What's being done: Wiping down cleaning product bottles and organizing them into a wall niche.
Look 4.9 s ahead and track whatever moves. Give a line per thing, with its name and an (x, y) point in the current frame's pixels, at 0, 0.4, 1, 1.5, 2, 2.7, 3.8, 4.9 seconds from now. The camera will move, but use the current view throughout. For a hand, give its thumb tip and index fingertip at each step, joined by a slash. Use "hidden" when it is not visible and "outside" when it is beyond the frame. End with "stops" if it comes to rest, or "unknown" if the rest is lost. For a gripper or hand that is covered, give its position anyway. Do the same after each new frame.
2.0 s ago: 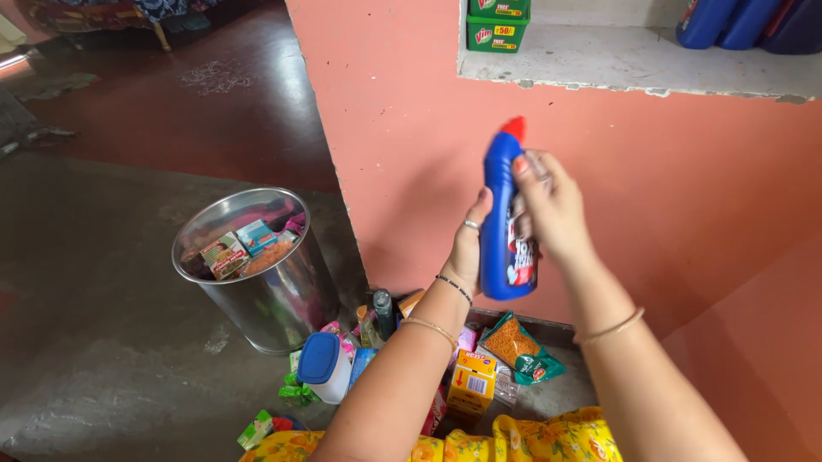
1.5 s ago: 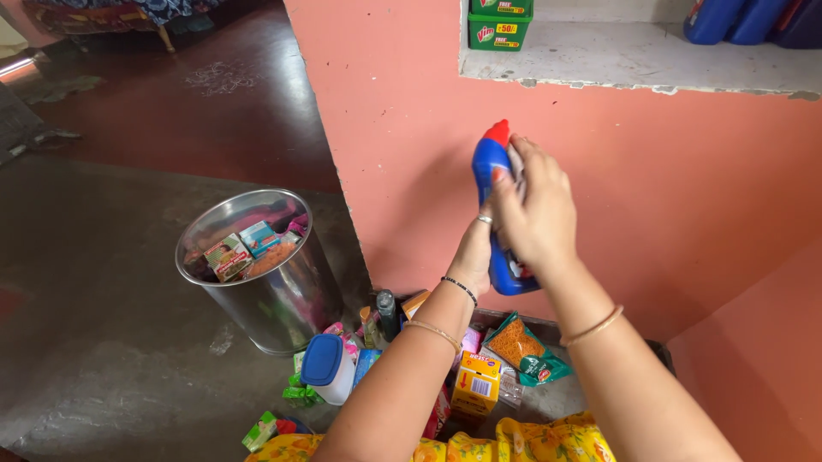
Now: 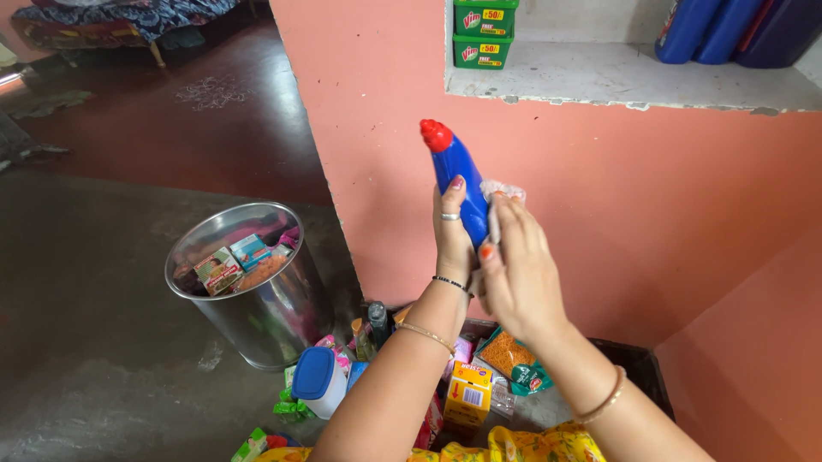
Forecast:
blue toilet cleaner bottle with red cap: (461, 193) (512, 220) (523, 170) (548, 218) (661, 40) outside outside outside
pinkish patterned cloth rag: (500, 203) (534, 217) (552, 187) (596, 229) (693, 58) (671, 41) (658, 50) (661, 51)
left hand: (456, 179)/(471, 170) (479, 183)/(506, 191) (503, 184)/(489, 168) (508, 202)/(579, 212) (579, 103)/(569, 46) (617, 89)/(600, 24) (613, 65)/(622, 21) (616, 63)/(632, 29)
right hand: (489, 238)/(503, 195) (510, 191)/(506, 169) (536, 164)/(548, 145) (577, 207)/(546, 187) (625, 38)/outside (631, 36)/(670, 13) (650, 65)/(655, 42) (660, 63)/(653, 39)

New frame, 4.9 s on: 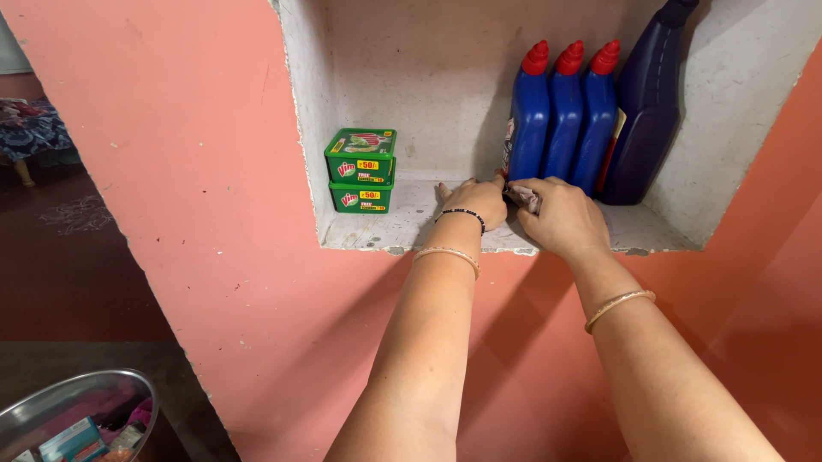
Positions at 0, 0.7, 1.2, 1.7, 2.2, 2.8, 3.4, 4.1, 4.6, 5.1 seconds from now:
blue toilet cleaner bottle with red cap: (528, 123) (523, 126) (515, 79) stops
pinkish patterned cloth rag: (523, 198) (528, 194) (515, 214) (298, 353) outside hidden hidden outside outside (221, 444)
left hand: (488, 204)/(496, 171) (510, 209)/(492, 170) (496, 256)/(491, 211) (293, 439)/(282, 367) outside outside outside outside outside/(210, 445) (337, 425)/(326, 394)
right hand: (524, 209)/(513, 186) (522, 192)/(524, 179) (496, 236)/(496, 222) (294, 399)/(290, 375) outside outside outside outside (192, 444)/(198, 432) (205, 403)/(258, 337)

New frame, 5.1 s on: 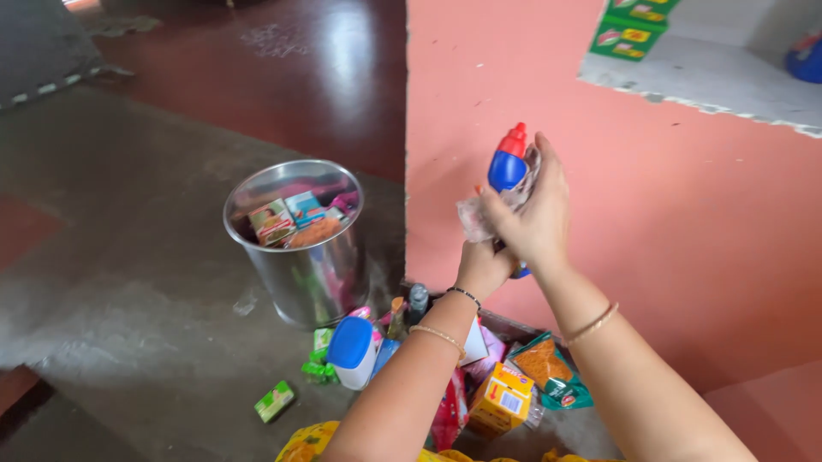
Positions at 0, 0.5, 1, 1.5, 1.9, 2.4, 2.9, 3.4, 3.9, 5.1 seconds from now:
blue toilet cleaner bottle with red cap: (510, 193) (574, 211) (618, 184) outside outside outside outside outside outside outside
pinkish patterned cloth rag: (495, 208) (566, 197) (637, 166) (757, 15) outside outside outside outside (805, 6) outside
left hand: (521, 246)/(513, 222) (565, 236)/(560, 209) (599, 207)/(598, 165) (731, 9)/outside (740, 12)/outside outside outside/(717, 8) outside/(713, 44) (781, 85)/outside (764, 112)/(746, 29)
right hand: (487, 177)/(545, 136) (554, 157)/(557, 142) (633, 102)/(594, 125) outside outside outside outside outside (789, 11)/outside outside

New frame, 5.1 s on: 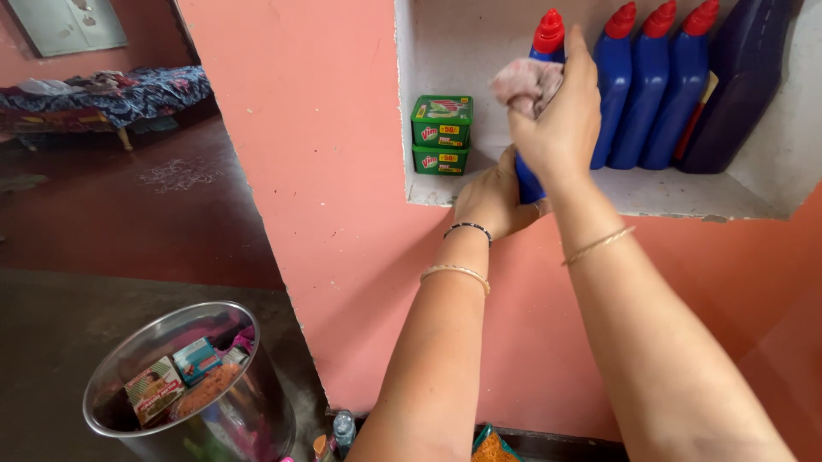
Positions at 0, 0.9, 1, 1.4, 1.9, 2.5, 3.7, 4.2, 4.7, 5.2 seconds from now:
blue toilet cleaner bottle with red cap: (542, 109) (556, 115) (561, 109) (545, 110) (566, 98) (587, 93) (585, 105) hidden hidden hidden
pinkish patterned cloth rag: (527, 85) (592, 149) (595, 144) (578, 153) (569, 138) (578, 150) (575, 166) (488, 243) (407, 315) (330, 383)
left hand: (548, 209)/(515, 147) (545, 207)/(514, 138) (546, 201)/(516, 149) (522, 167)/(495, 133) (560, 186)/(538, 132) (575, 182)/(547, 134) (570, 189)/(545, 146) (536, 245)/(534, 247) (475, 314)/(470, 263) (328, 446)/(332, 368)
right hand: (524, 103)/(581, 34) (563, 169)/(562, 168) (569, 163)/(572, 157) (549, 172)/(566, 143) (533, 136)/(598, 78) (566, 149)/(616, 115) (566, 161)/(577, 160) unknown

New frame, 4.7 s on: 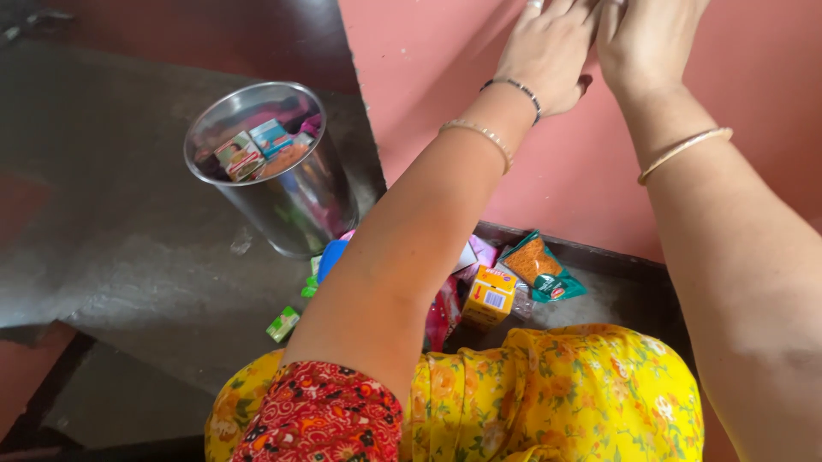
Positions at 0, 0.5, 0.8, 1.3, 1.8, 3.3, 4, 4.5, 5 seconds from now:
pinkish patterned cloth rag: (502, 77) (413, 146) (358, 194) (321, 237) (326, 259) outside (491, 175) (459, 203) (453, 248)
white plastic container with blue lid: (334, 261) (334, 261) (334, 261) (334, 261) (332, 258) outside (474, 152) (446, 225) (443, 294)
left hand: (581, 81)/(592, 13) (406, 205)/(414, 137) (353, 244)/(359, 190) (329, 277)/(322, 232) (331, 266)/(309, 231) outside (481, 156)/(445, 77) (458, 185)/(414, 160) (442, 250)/(428, 233)

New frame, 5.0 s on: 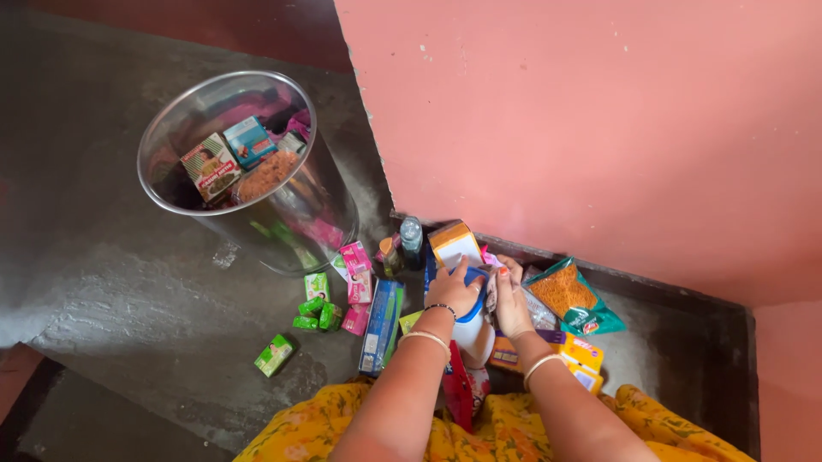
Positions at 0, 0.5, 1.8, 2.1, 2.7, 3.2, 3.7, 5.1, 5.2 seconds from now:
pinkish patterned cloth rag: (495, 276) (487, 299) outside (807, 258) outside (801, 286) (747, 301) (779, 358) (782, 358)
white plastic container with blue lid: (471, 314) (473, 323) (684, 252) (711, 242) (667, 236) (736, 258) (700, 256) (763, 303) (770, 304)
left hand: (482, 278)/(463, 253) (474, 292)/(453, 278) (675, 253)/(662, 162) (709, 246)/(679, 127) (614, 199)/(628, 151) (774, 226)/(748, 88) (774, 257)/(674, 174) (766, 339)/outside (764, 338)/outside
right hand: (503, 270)/(502, 261) (462, 343)/(478, 275) outside (744, 262)/outside (657, 265)/(679, 197) (616, 310)/(688, 230) (600, 328)/(693, 243) (650, 353)/(807, 278) (653, 353)/(807, 283)

